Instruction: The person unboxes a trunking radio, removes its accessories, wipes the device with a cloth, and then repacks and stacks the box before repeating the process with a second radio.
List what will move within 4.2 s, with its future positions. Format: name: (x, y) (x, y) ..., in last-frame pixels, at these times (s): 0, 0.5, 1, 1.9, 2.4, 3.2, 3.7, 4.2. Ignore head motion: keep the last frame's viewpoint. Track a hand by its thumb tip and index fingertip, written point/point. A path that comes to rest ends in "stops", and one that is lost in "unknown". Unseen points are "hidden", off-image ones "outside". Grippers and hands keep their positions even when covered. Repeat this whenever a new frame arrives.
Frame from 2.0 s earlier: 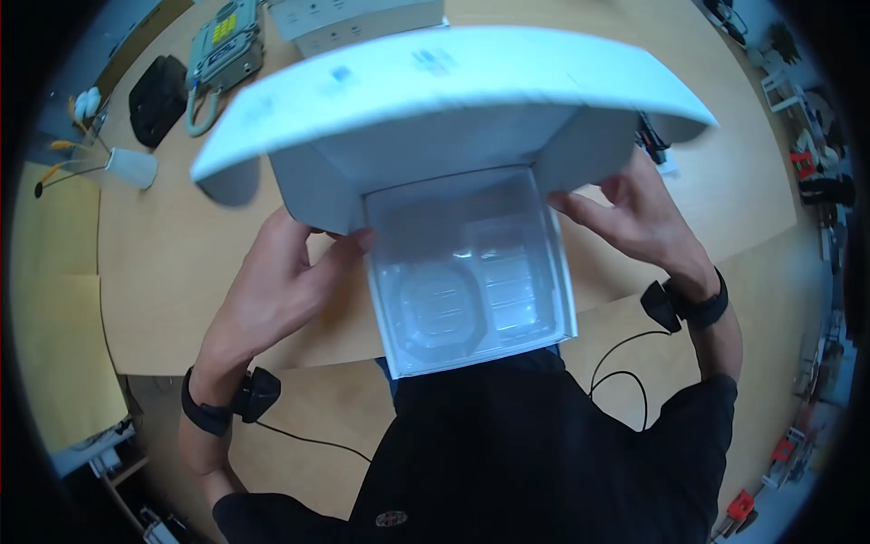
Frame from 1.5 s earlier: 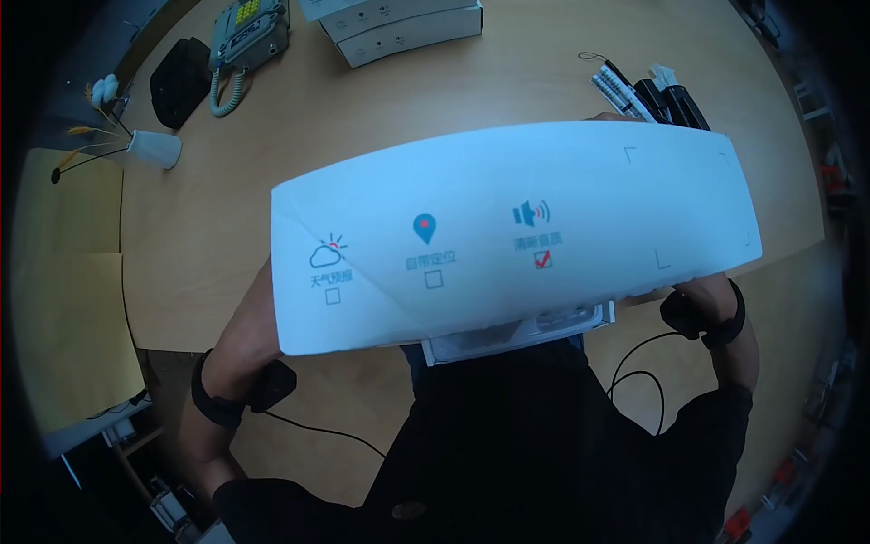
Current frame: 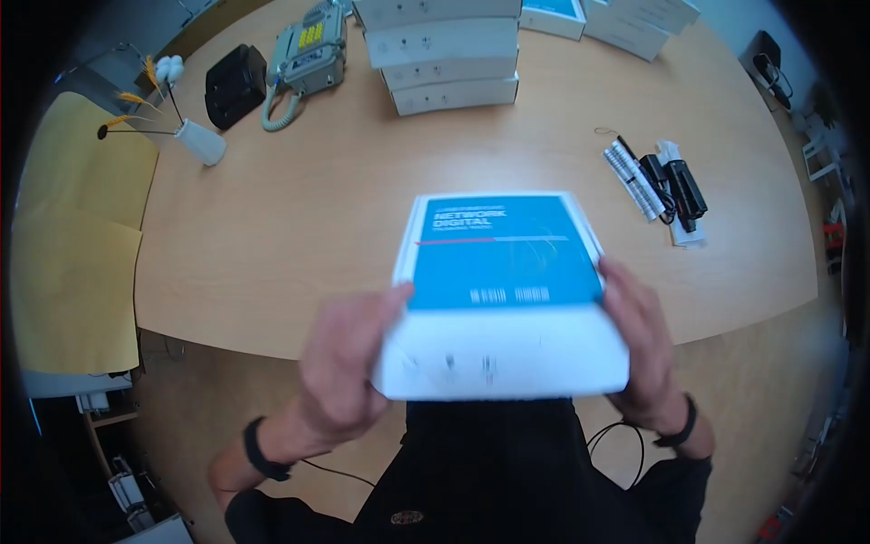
blue and white radio box: (500, 279) (508, 176) (529, 170) (369, 243) (262, 235) (252, 214) stops
blue and white radio box: (438, 8) (438, 8) (438, 8) (438, 8) (438, 8) (438, 8) outside outside
left hand: (404, 335)/(413, 290) (380, 151)/(383, 112) (412, 115)/(378, 168) (398, 311)/(419, 270) (333, 312)/(313, 231) outside outside (386, 11)/(397, 77)
right hand: (579, 336)/(595, 288) (611, 170)/(597, 113) (644, 123)/(642, 162) (531, 362)/(516, 314) (532, 307)/(520, 264) (567, 228)/(548, 219) stops

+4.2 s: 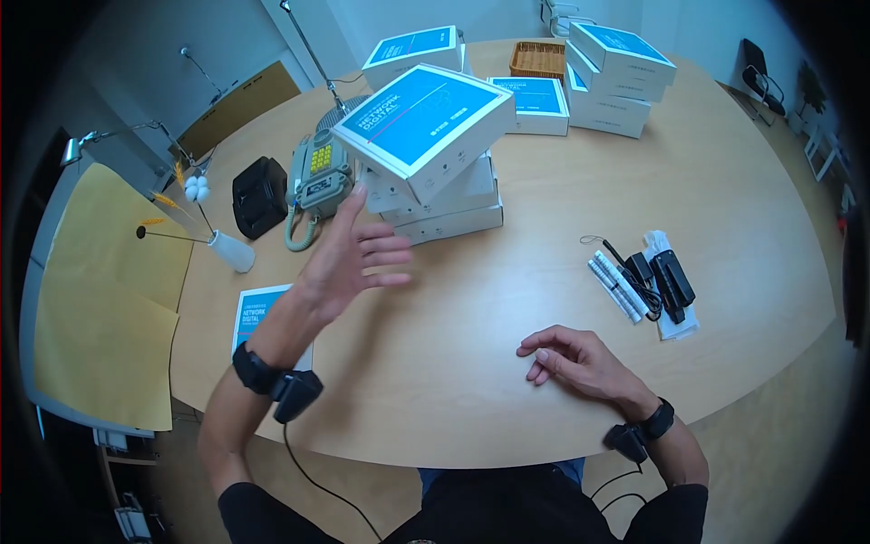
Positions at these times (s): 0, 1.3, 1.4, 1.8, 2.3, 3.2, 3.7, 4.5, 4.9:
blue and white radio box: (424, 126) (477, 385) (476, 395) (470, 406) (483, 387) (489, 392) stops
printed white paper leaflet: hidden hidden hidden hidden (465, 385) (526, 410) (541, 424) (543, 396) (540, 384)
left hand: (365, 180)/(388, 227) (410, 447)/(427, 438) (410, 449)/(429, 448) (378, 485)/(419, 473) (406, 337)/(404, 270) (507, 426)/(512, 409) (524, 428)/(530, 437) (517, 411)/(518, 399) (514, 397)/(512, 393)
right hand: (540, 353)/(524, 347) (518, 394)/(536, 342) (522, 397)/(541, 344) (542, 430)/(551, 397) (511, 466)/(511, 458) (521, 465)/(535, 431) (547, 425)/(539, 410) (521, 415)/(525, 391) (536, 399)/(538, 371)

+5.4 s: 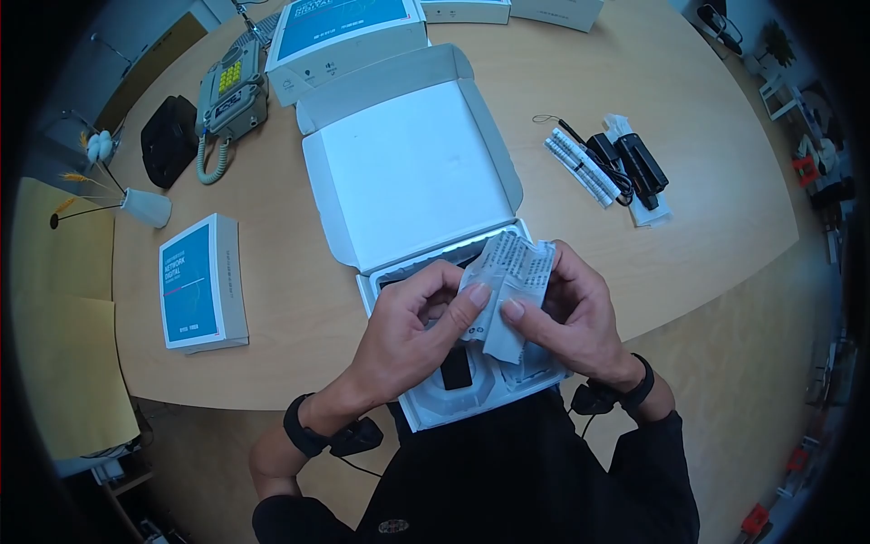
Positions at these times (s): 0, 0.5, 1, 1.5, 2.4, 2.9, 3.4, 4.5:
printed white paper leaflet: (506, 290) (476, 301) (392, 302) (357, 301) (379, 297) (425, 287) (485, 293) (470, 254)
left hand: (482, 296)/(480, 299) (415, 294)/(430, 308) (377, 282)/(390, 291) (362, 281)/(376, 296) (372, 268)/(391, 285) (340, 252)/(337, 257) (402, 332)/(356, 253) (419, 251)/(427, 220)
right hand: (511, 304)/(509, 265) (531, 299)/(518, 272) (494, 444)/(495, 427) outside (417, 383)/(407, 253) (551, 205)/(523, 210) (501, 315)/(477, 256) (479, 263)/(455, 246)

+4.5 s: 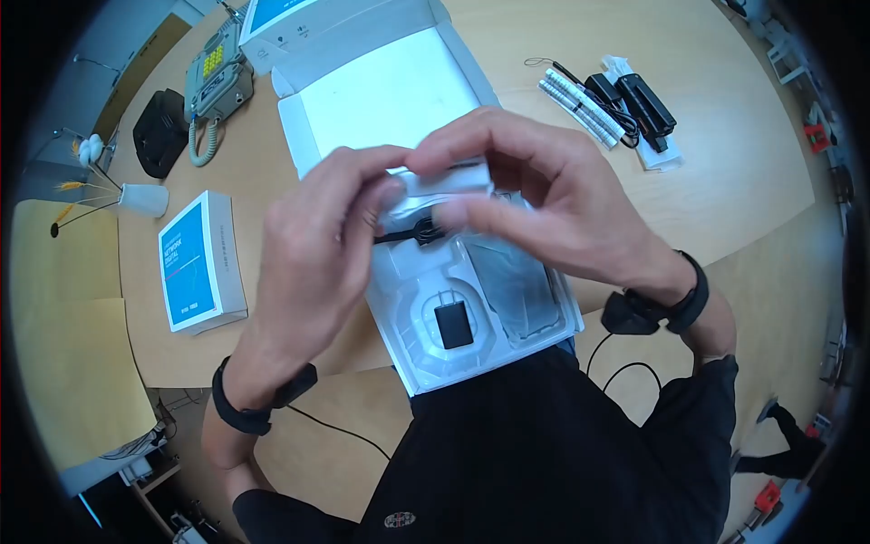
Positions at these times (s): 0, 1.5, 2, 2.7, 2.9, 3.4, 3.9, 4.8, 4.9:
printed white paper leaflet: (442, 184) hidden (418, 177) (432, 167) (436, 163) (448, 155) (607, 105) (635, 146) (635, 146)
coiled black cable with strap: (421, 231) (464, 212) (423, 189) (448, 232) (462, 219) (443, 139) (615, 168) (623, 162) (623, 162)
radio in white protective sleeve: (515, 283) (515, 283) (515, 283) (515, 283) (514, 279) (526, 256) (706, 221) (622, 220) (606, 204)
left hand: (393, 191)/(399, 158) (428, 246)/(438, 215) (375, 222)/(376, 186) (419, 263)/(438, 227) (416, 260)/(436, 225) (422, 181)/(428, 165) (591, 136)/(603, 130) (488, 153)/(517, 120) (408, 256)/(424, 220)
right hand: (457, 196)/(426, 177) (501, 281)/(488, 249) (504, 281)/(488, 246) (508, 303)/(480, 198) (526, 308)/(471, 218) (521, 301)/(506, 224) (732, 186)/(699, 176) (627, 224)/(651, 194) (613, 215)/(629, 183)

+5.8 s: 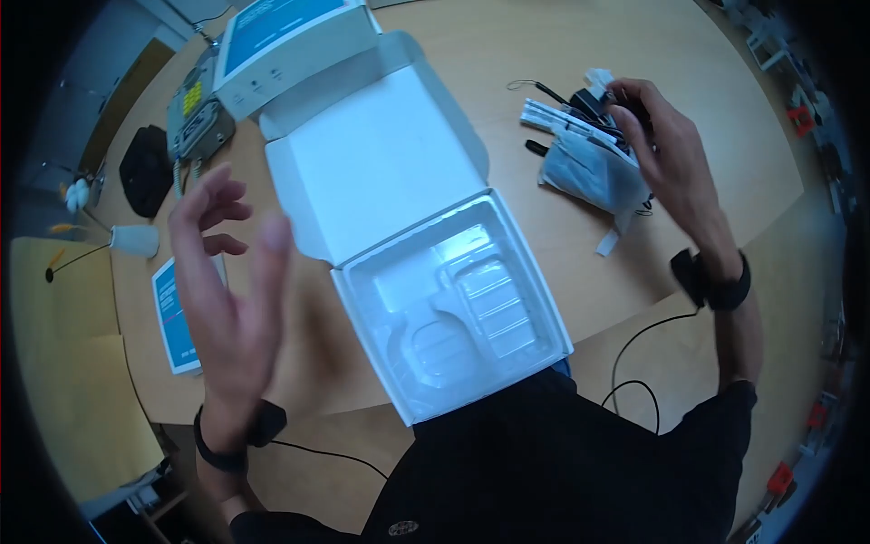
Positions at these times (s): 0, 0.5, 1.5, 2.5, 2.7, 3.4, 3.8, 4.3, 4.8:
blue and white radio box: (442, 286) (469, 318) (472, 314) (366, 201) (379, 191) (369, 161) (391, 163) (219, 277) (167, 315)
left hand: (301, 228)/(252, 175) (317, 267)/(325, 243) (360, 345)/(348, 258) (267, 248)/(245, 176) (235, 204)/(235, 161) (234, 162)/(232, 201) (302, 238)/(263, 130) (245, 338)/(219, 289) (185, 361)/(161, 331)
right hand: (615, 118)/(611, 93) (507, 170)/(513, 139) (573, 280)/(545, 191) (502, 115)/(483, 86) (515, 100)/(535, 94) (513, 33)/(532, 56) (500, 153)/(484, 55) (472, 358)/(425, 354) (501, 315)/(472, 292)

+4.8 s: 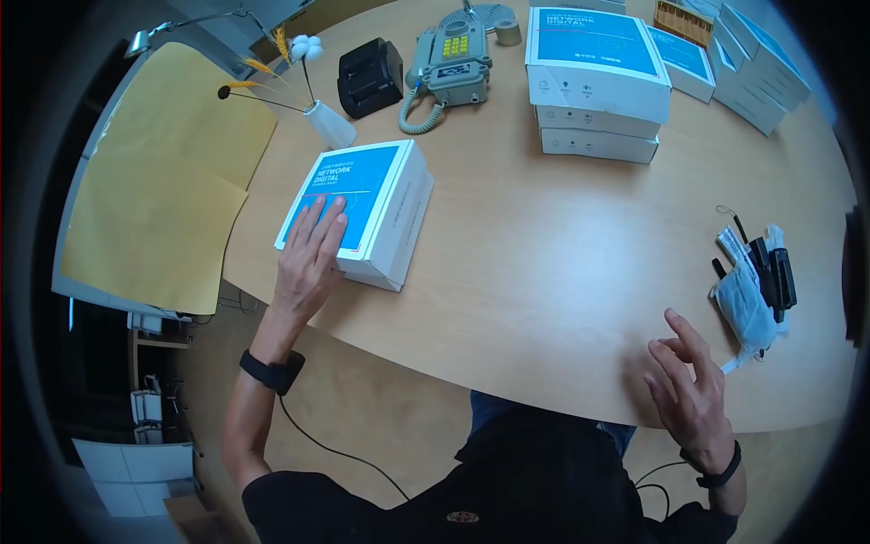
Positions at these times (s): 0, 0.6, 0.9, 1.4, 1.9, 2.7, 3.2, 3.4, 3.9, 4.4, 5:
blue and white radio box: (597, 64) (597, 64) (594, 60) (601, 78) (632, 303) (632, 300) (620, 292) stops
bundle of black cable, adapter and leaflet: hidden hidden hidden hidden hidden (639, 274) (635, 263) (628, 267) (640, 256) (767, 242) (753, 184)
left hand: (333, 256)/(349, 217) (408, 220)/(384, 149) (404, 195)/(378, 144) (569, 74)/(546, 65) (574, 352)/(612, 329) (617, 140)/(638, 113) (583, 291)/(622, 261) (586, 299)/(609, 262) (618, 290)/(620, 242) (747, 211)/(739, 238) (663, 322)/(656, 280)
right hand: (651, 376)/(655, 348) (686, 69)/(687, 95) (641, 62)/(646, 85) (655, 95)/(660, 114) (697, 343)/(699, 307) (647, 397)/(662, 367) (648, 348)/(658, 286) (642, 363)/(656, 279) (642, 367)/(666, 276) (763, 237)/(723, 212) (734, 185)/(751, 188)

